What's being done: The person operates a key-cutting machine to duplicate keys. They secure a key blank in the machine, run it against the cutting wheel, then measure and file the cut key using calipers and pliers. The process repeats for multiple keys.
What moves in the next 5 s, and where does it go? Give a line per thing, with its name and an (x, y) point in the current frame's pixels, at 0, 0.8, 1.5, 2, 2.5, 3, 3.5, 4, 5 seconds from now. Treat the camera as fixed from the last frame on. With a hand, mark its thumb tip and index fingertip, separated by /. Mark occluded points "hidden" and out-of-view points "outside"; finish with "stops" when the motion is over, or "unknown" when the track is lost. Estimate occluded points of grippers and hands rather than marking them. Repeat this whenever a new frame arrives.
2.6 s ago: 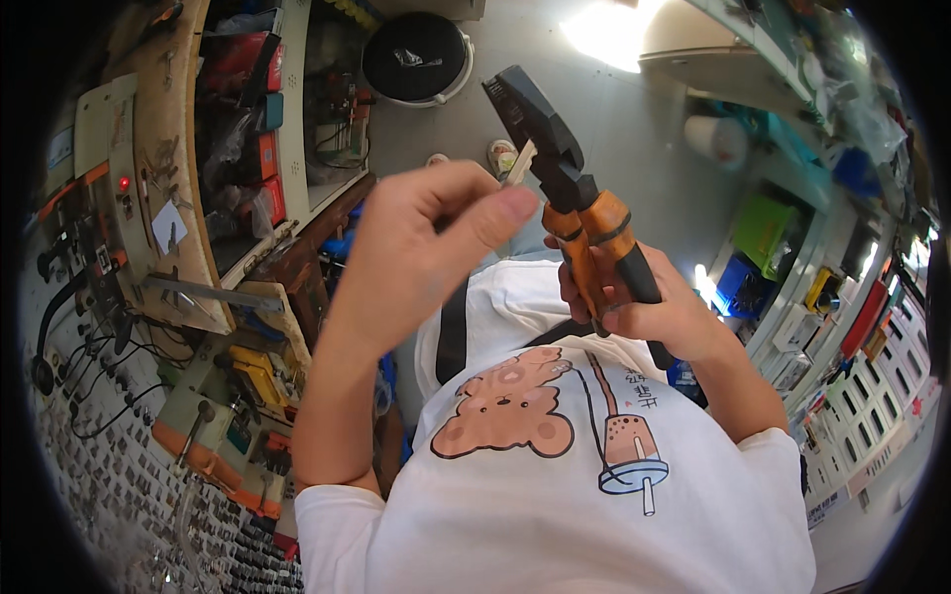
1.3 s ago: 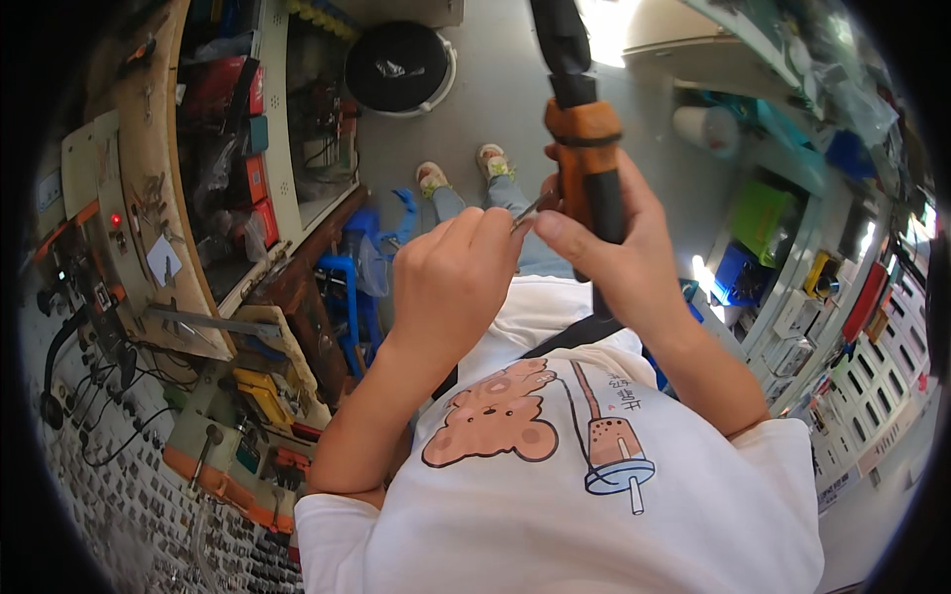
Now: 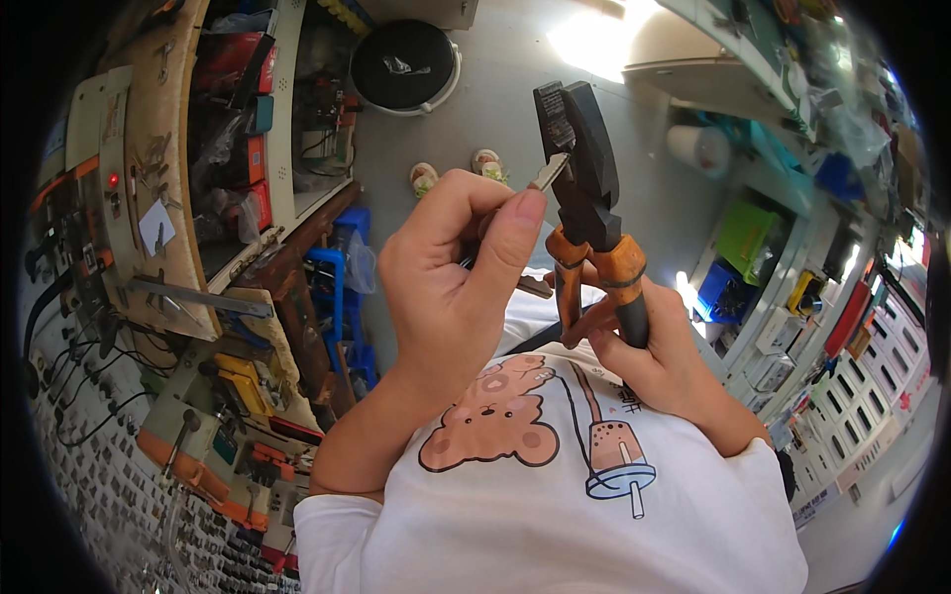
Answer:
orange and black pliers: (591, 226) (593, 213) (599, 194) (619, 175) (663, 88) outside outside hidden hidden
keys on a ring with blue cord: (545, 175) (546, 174) (504, 160) (475, 68) outside (471, 88) (192, 328) (179, 297) (158, 263)
black clamp wing knob: hidden hidden hidden hidden hidden hidden (114, 323) (114, 323) (138, 304)
left hand: (534, 199)/(523, 222) (530, 195)/(523, 220) (472, 167)/(481, 198) (484, 17)/(509, 22) outside (476, 4)/outside (129, 405)/(116, 401) (124, 391)/(118, 388) (109, 325)/(99, 318)
right hand: (602, 335)/(583, 292) (596, 341)/(570, 249) (581, 240)/(573, 214) (603, 198)/(601, 188) (661, 112)/(661, 100) outside outside (115, 380)/(115, 368) (145, 329)/(120, 334)

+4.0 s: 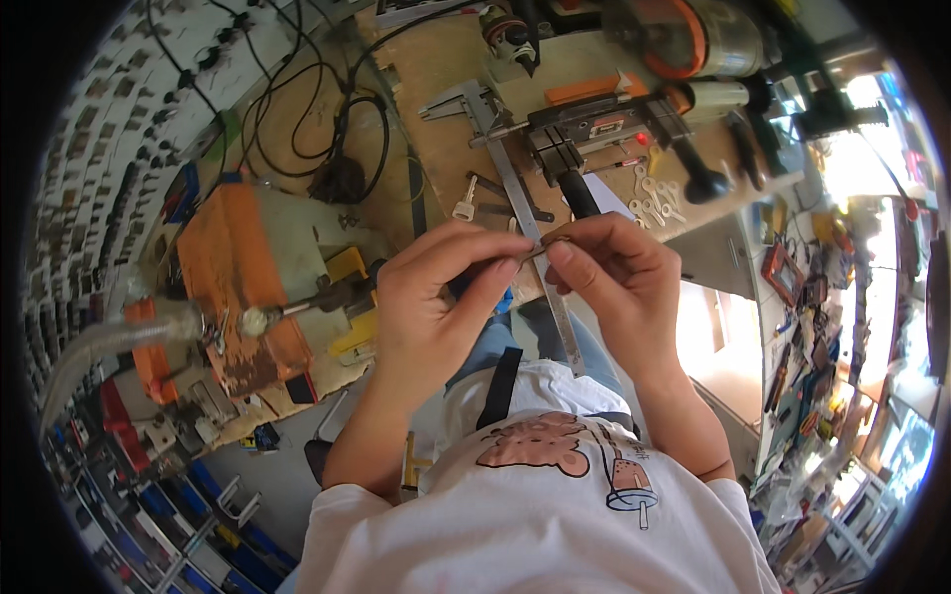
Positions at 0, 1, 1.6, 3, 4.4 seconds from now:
keys on a ring with blue cord: (532, 254) (502, 169) (505, 170) (489, 186) (448, 195)
black clamp wing knob: (582, 205) (592, 230) (585, 229) (587, 228) (583, 237)
left hand: (510, 258)/(513, 244) (520, 160)/(534, 142) (521, 161)/(538, 141) (508, 163)/(507, 154) (545, 384)/(544, 378)
right hand: (552, 256)/(550, 242) (569, 268)/(565, 226) (569, 258)/(584, 212) (590, 235)/(589, 207) (719, 190)/(720, 178)

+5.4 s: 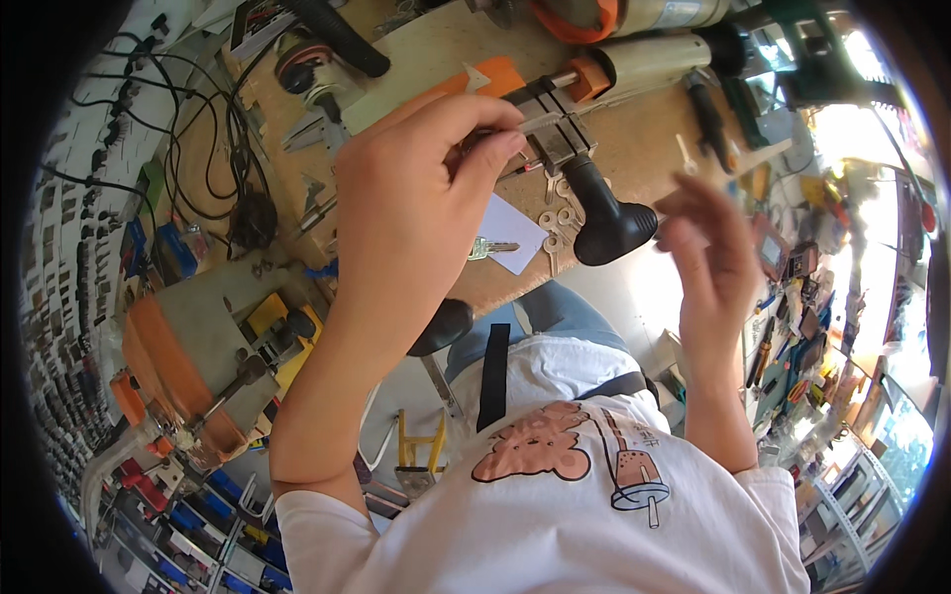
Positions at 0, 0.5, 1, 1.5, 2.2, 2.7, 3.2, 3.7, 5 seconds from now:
round-headed key blank: (528, 125) (526, 119) (528, 119) (529, 120) (522, 123) (509, 102) stops
black clamp wing knob: (443, 324) (443, 324) (443, 324) (443, 324) (443, 324) (443, 324) (372, 261) (360, 260) (344, 196)
black clamp wing knob: (612, 229) (603, 232) (597, 241) (600, 239) (599, 236) (596, 226) (618, 134) (729, 73) (729, 73)
key-cutting machine carriage: hidden hidden hidden hidden hidden (441, 151) (435, 130) (443, 138) (450, 122)
left hand: (503, 145)/(504, 127) (490, 135)/(514, 107) (495, 138)/(519, 111) (492, 138)/(515, 113) (499, 138)/(513, 102) (329, 192)/(327, 161) (389, 282)/(338, 241) (302, 312)/(298, 278) (306, 268)/(295, 226)
right hand: (667, 223)/(673, 181) (577, 262)/(602, 192) (592, 279)/(601, 186) (590, 260)/(607, 194) (593, 248)/(599, 192) (613, 206)/(592, 169) (653, 63)/(612, 71) (738, 7)/(719, 5) (760, 14)/(744, 12)

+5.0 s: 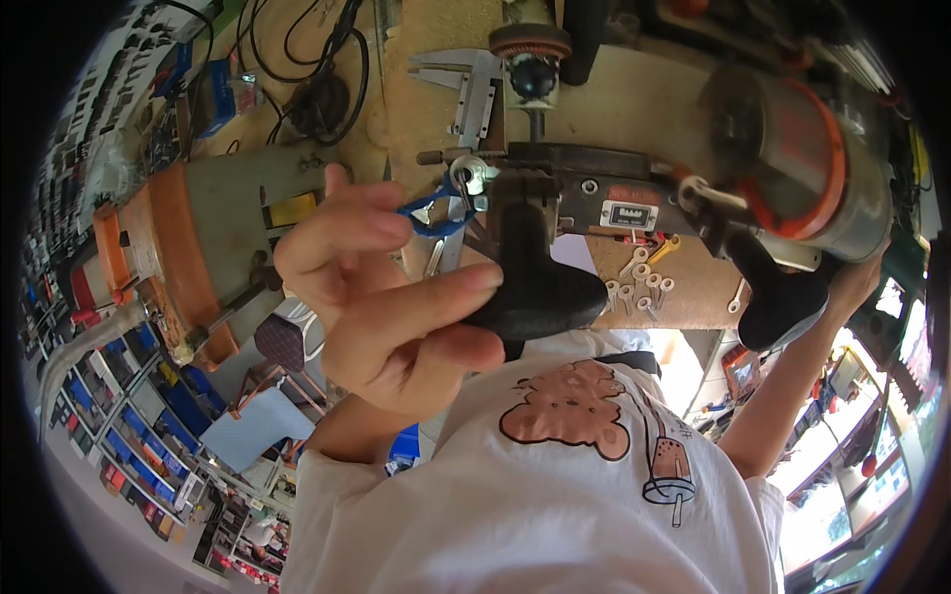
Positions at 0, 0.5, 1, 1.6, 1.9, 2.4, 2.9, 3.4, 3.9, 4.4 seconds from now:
round-headed key blank: (701, 193) (701, 193) (701, 193) (701, 193) (701, 193) (724, 188) (716, 184) (717, 186) (712, 186) (694, 191)
black clamp wing knob: (538, 294) (585, 291) (592, 266) (576, 248) stops
black clamp wing knob: (782, 301) (782, 301) (782, 301) (782, 301) (782, 301) (805, 273) (792, 282) (792, 282) (785, 293) (765, 320)
key-cutting machine carriage: (617, 205) (640, 215) (643, 215) (650, 238) (680, 195) hidden hidden hidden hidden hidden
left hand: (497, 379)/(470, 290) (535, 393)/(511, 277) (554, 405)/(520, 255) (461, 361)/(395, 120) (683, 146)/(656, 129) (704, 199)/(674, 205) (703, 197)/(674, 204) (703, 197)/(675, 207) (700, 199)/(676, 207) (683, 195)/(663, 197)
right hand: (871, 253)/(860, 230) (816, 272)/(820, 261) (847, 293)/(845, 267) (852, 288)/(843, 259) (873, 343)/(887, 276) (771, 260)/(801, 214) (855, 264)/(833, 248) (866, 280)/(863, 249) (779, 295)/(798, 241) (732, 366)/(826, 268)

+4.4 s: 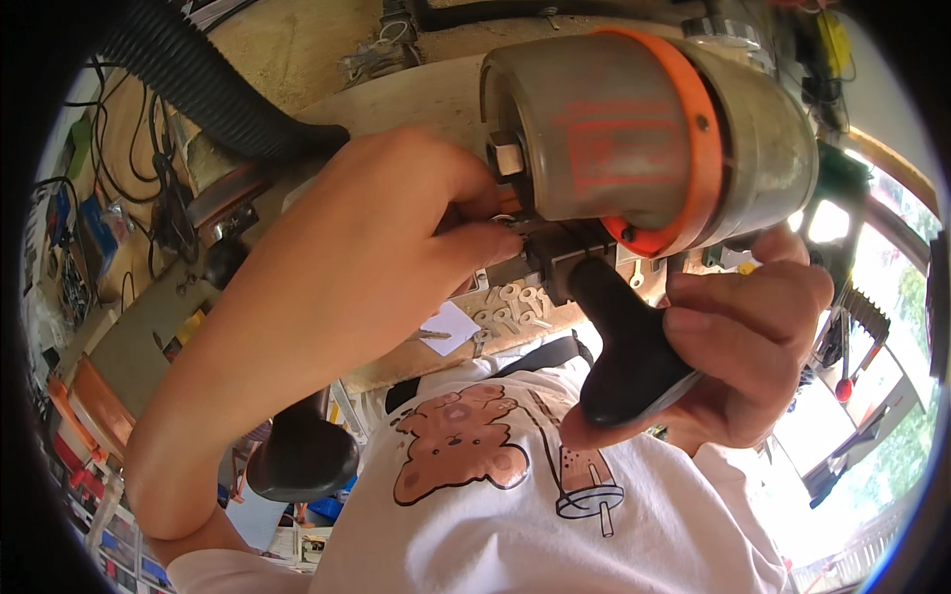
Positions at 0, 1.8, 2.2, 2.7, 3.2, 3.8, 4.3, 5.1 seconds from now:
black clamp wing knob: (302, 453) (319, 444) (297, 429) (307, 453) (288, 465) (289, 463) (272, 458) (260, 465)
black clamp wing knob: (636, 364) (728, 301) stops
key-cutting machine carriage: hidden (441, 289) (444, 283) (471, 257) (495, 250) stops
left hand: (490, 240)/(471, 245) (293, 492)/(239, 415) (279, 478)/(231, 402) (300, 484)/(124, 463) (327, 491)/(116, 450) (340, 488)/(104, 468) (325, 488)/(96, 459) (292, 506)/(109, 453)
right hand: (582, 444)/(704, 325) (482, 307)/(472, 270) (661, 324)/(655, 299) (780, 230)/(747, 197) (791, 216)/(768, 187) (789, 221)/(766, 188) (786, 221)/(762, 194) (785, 193)/(761, 183)

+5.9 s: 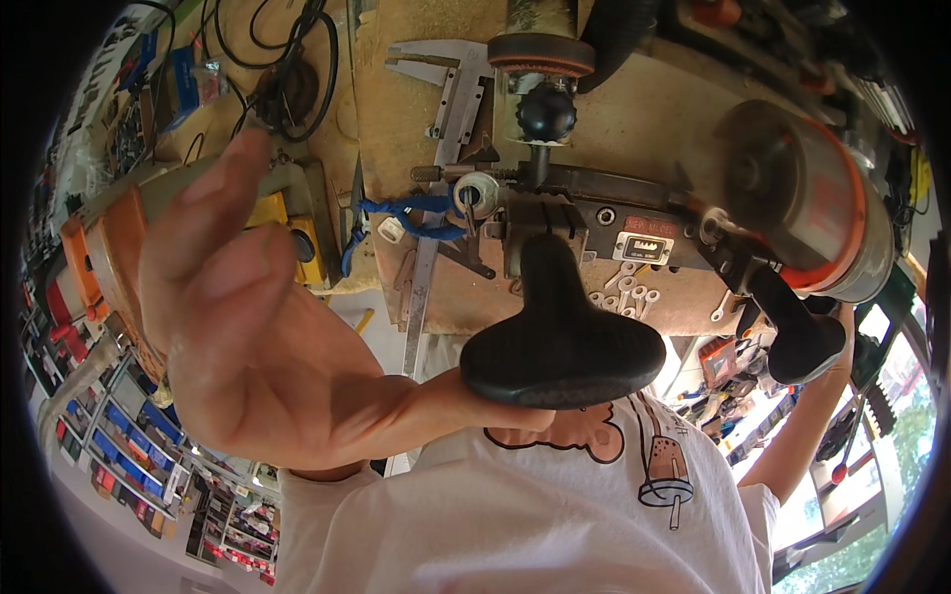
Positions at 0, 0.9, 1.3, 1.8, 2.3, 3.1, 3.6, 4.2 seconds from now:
black clamp wing knob: (562, 353) (554, 344) (550, 340) (538, 343) (533, 348) (513, 342) (509, 332) (504, 319)
left hand: (487, 418)/(169, 271) (416, 420)/(150, 250) (425, 408)/(142, 223) (417, 423)/(148, 230) (399, 421)/(138, 245) (400, 407)/(138, 237) (404, 407)/(136, 226) (386, 406)/(127, 231)
right hand: (843, 288)/(822, 270) (830, 316)/(818, 285) (843, 291)/(820, 275) (851, 282)/(830, 265) (842, 302)/(824, 276) (850, 287)/(826, 269) (841, 314)/(816, 282) (839, 290)/(816, 277)

